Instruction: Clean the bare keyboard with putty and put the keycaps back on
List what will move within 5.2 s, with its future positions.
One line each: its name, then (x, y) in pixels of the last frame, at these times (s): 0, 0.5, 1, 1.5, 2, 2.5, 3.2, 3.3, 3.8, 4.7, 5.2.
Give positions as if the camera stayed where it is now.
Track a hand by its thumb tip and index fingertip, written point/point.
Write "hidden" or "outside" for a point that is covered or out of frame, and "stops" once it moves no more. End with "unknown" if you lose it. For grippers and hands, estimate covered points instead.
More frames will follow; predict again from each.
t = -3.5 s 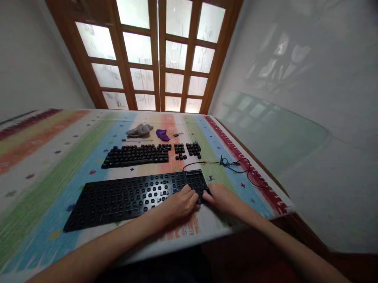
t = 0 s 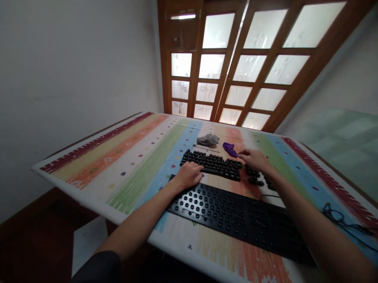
purple cleaning putty: (230, 149) (229, 148) (237, 138) (228, 149) (210, 181) (212, 168) (186, 169) (178, 173) (174, 176) stops
right hand: (240, 155)/(237, 156) (229, 153)/(229, 152) (241, 137)/(240, 138) (232, 147)/(232, 148) (215, 179)/(215, 180) (216, 169)/(219, 171) (188, 170)/(189, 172) (182, 175)/(181, 176) (175, 187)/(174, 188) (179, 186)/(177, 188) (178, 188)/(176, 189)

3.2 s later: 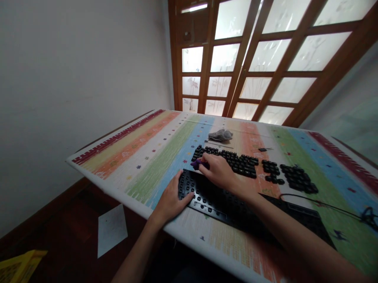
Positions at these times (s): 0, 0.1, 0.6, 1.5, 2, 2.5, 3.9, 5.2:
purple cleaning putty: (198, 164) (190, 167) (186, 170) (187, 172) (187, 171) (189, 172) (187, 171) (187, 176)
left hand: (191, 193)/(183, 171) (190, 193)/(182, 171) (188, 192)/(181, 172) (187, 189)/(181, 171) (187, 188)/(179, 169) stops
right hand: (200, 164)/(201, 166) (194, 169)/(193, 170) (187, 181)/(186, 182) (190, 180)/(189, 182) (190, 182)/(188, 182) (193, 173)/(190, 172) (189, 179)/(187, 178) (190, 187)/(190, 188)

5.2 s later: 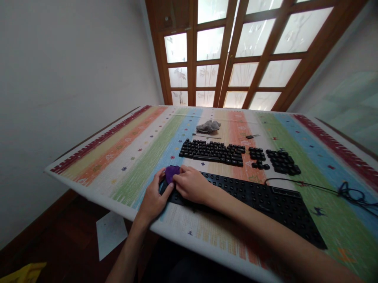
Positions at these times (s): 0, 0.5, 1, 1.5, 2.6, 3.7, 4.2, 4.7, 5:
purple cleaning putty: (172, 174) (177, 170) (179, 170) (182, 167) (183, 171) (199, 174) (205, 175) (221, 170) (215, 178)
right hand: (176, 184)/(176, 185) (180, 176)/(179, 176) (180, 178)/(178, 176) (181, 174)/(178, 174) (188, 179)/(185, 177) (206, 180)/(208, 178) (213, 181)/(214, 181) (225, 169)/(224, 170) (219, 178)/(220, 180)

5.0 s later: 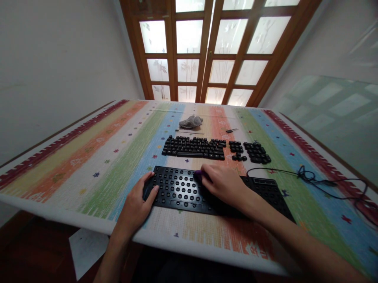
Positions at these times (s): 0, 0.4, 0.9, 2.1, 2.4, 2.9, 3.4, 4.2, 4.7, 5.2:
purple cleaning putty: (200, 175) (198, 176) hidden (203, 175) (201, 177) (199, 180) (205, 181) (224, 182) stops
left hand: (156, 187)/(153, 174) (158, 188)/(154, 173) (170, 206)/(163, 175) (171, 206)/(167, 177) stops
right hand: (203, 175)/(205, 176) (200, 183)/(201, 182) (187, 179)/(188, 181) (206, 174)/(206, 175) (196, 178)/(196, 180) (201, 179)/(203, 181) (208, 179)/(208, 181) (233, 182)/(232, 185) (222, 185)/(222, 186) (221, 180)/(222, 185)

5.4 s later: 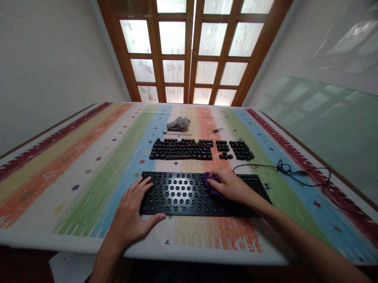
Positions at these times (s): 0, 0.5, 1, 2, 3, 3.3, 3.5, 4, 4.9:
purple cleaning putty: (210, 182) (204, 178) (203, 178) (200, 178) (216, 178) (221, 169) (222, 173) (220, 186) (214, 185)
right hand: (209, 180)/(210, 184) (204, 181)/(203, 182) (204, 188)/(207, 193) (204, 185)/(206, 188) (225, 187)/(221, 190) (226, 176)/(223, 178) (225, 185)/(221, 187) (229, 195)/(227, 200) (219, 191)/(212, 190)

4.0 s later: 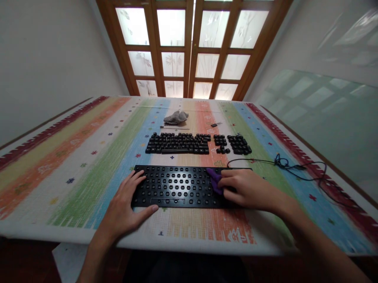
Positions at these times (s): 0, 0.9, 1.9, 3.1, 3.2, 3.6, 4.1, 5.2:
purple cleaning putty: (215, 180) (209, 178) (207, 177) (204, 179) (204, 179) (197, 184) (195, 184) (171, 182)
left hand: (155, 202)/(147, 178) (154, 203)/(147, 177) (154, 203)/(147, 177) (154, 204)/(145, 177) (154, 204)/(145, 176) (154, 203)/(145, 177) (154, 203)/(140, 173) (152, 204)/(130, 170)
right hand: (224, 188)/(222, 193) (214, 184)/(207, 184) (208, 193)/(206, 196) (201, 196)/(201, 196) (201, 195)/(201, 195) (194, 194)/(195, 194) (192, 191)/(192, 193) (162, 196)/(165, 196)

